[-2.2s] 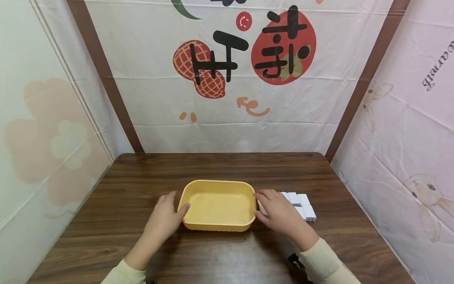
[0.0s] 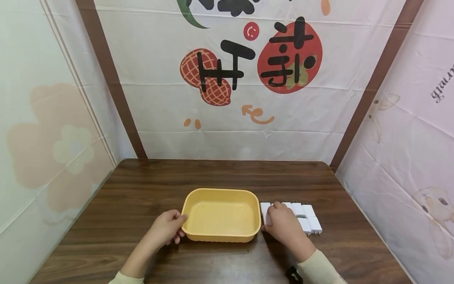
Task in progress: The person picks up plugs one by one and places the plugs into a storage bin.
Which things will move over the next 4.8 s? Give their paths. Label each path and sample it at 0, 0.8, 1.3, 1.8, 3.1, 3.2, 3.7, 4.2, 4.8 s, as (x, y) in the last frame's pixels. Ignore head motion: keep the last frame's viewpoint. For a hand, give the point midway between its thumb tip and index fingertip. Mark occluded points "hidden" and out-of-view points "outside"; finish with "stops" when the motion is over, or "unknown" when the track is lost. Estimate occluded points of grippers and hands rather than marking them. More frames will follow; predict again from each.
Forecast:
white charger plug: (267, 220) (268, 221) (268, 221) (268, 221) (265, 210) (263, 210) (253, 210) (247, 212) (237, 214)
right hand: (257, 222) (256, 224) (255, 224) (255, 223) (251, 213) (249, 213) (239, 213) (232, 214) (224, 217)

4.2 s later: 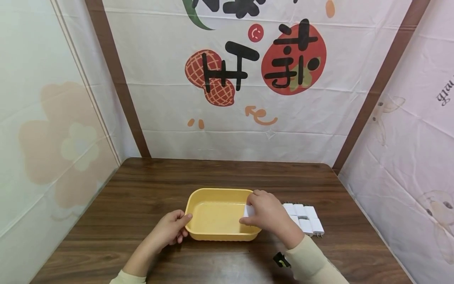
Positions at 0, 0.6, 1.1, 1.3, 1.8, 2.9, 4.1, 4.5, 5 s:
white charger plug: (249, 211) (240, 213) (234, 214) (231, 215) (224, 219) (213, 218) (202, 220) (199, 221) (198, 222)
right hand: (235, 214) (226, 216) (220, 217) (217, 218) (212, 222) (201, 221) (191, 224) stops

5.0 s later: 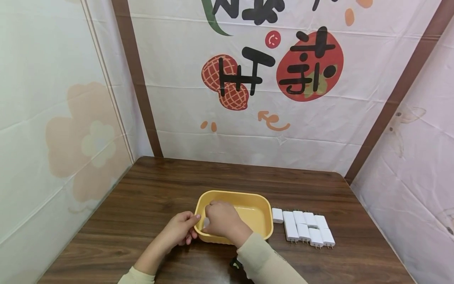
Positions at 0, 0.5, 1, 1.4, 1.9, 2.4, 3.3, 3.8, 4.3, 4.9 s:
right hand: (198, 224) (198, 224) (198, 224) (199, 224) (201, 225) (200, 226) (198, 221) (207, 225) (216, 224) (227, 217)

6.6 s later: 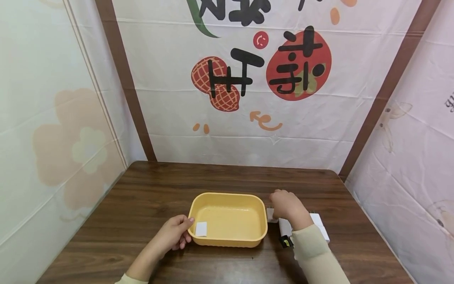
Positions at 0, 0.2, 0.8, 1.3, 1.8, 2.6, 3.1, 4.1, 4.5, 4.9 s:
white charger plug: (272, 215) (272, 215) (271, 215) (271, 215) (271, 213) (273, 206) (272, 203) (266, 200) (257, 201) (248, 199)
right hand: (263, 212) (264, 215) (263, 213) (264, 213) (264, 213) (265, 207) (264, 203) (257, 201) (248, 202) (239, 200)

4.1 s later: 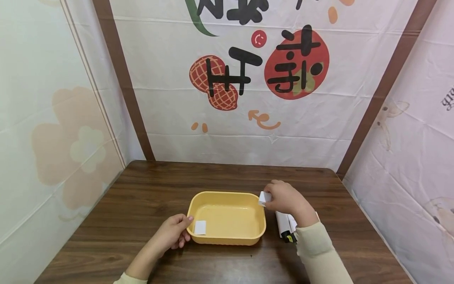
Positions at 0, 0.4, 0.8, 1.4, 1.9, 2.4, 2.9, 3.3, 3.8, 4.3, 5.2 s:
white charger plug: (265, 198) (255, 200) (246, 198) (237, 200) (227, 201) (217, 203) (213, 206) (210, 208) (205, 209) (202, 211) (200, 211)
right hand: (256, 200) (246, 201) (238, 199) (229, 202) (219, 202) (209, 204) (205, 207) (201, 208) (198, 210) (196, 212) (193, 212)

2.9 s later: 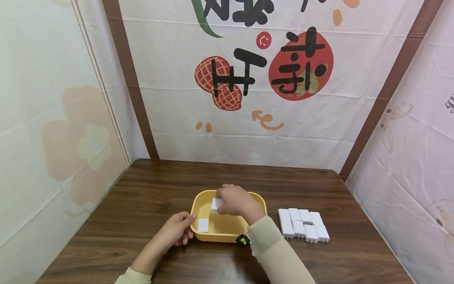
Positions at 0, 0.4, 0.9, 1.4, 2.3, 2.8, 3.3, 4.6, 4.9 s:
white charger plug: (216, 204) (214, 206) (209, 207) (205, 209) stops
right hand: (209, 205) (205, 207) (202, 208) (200, 210) stops

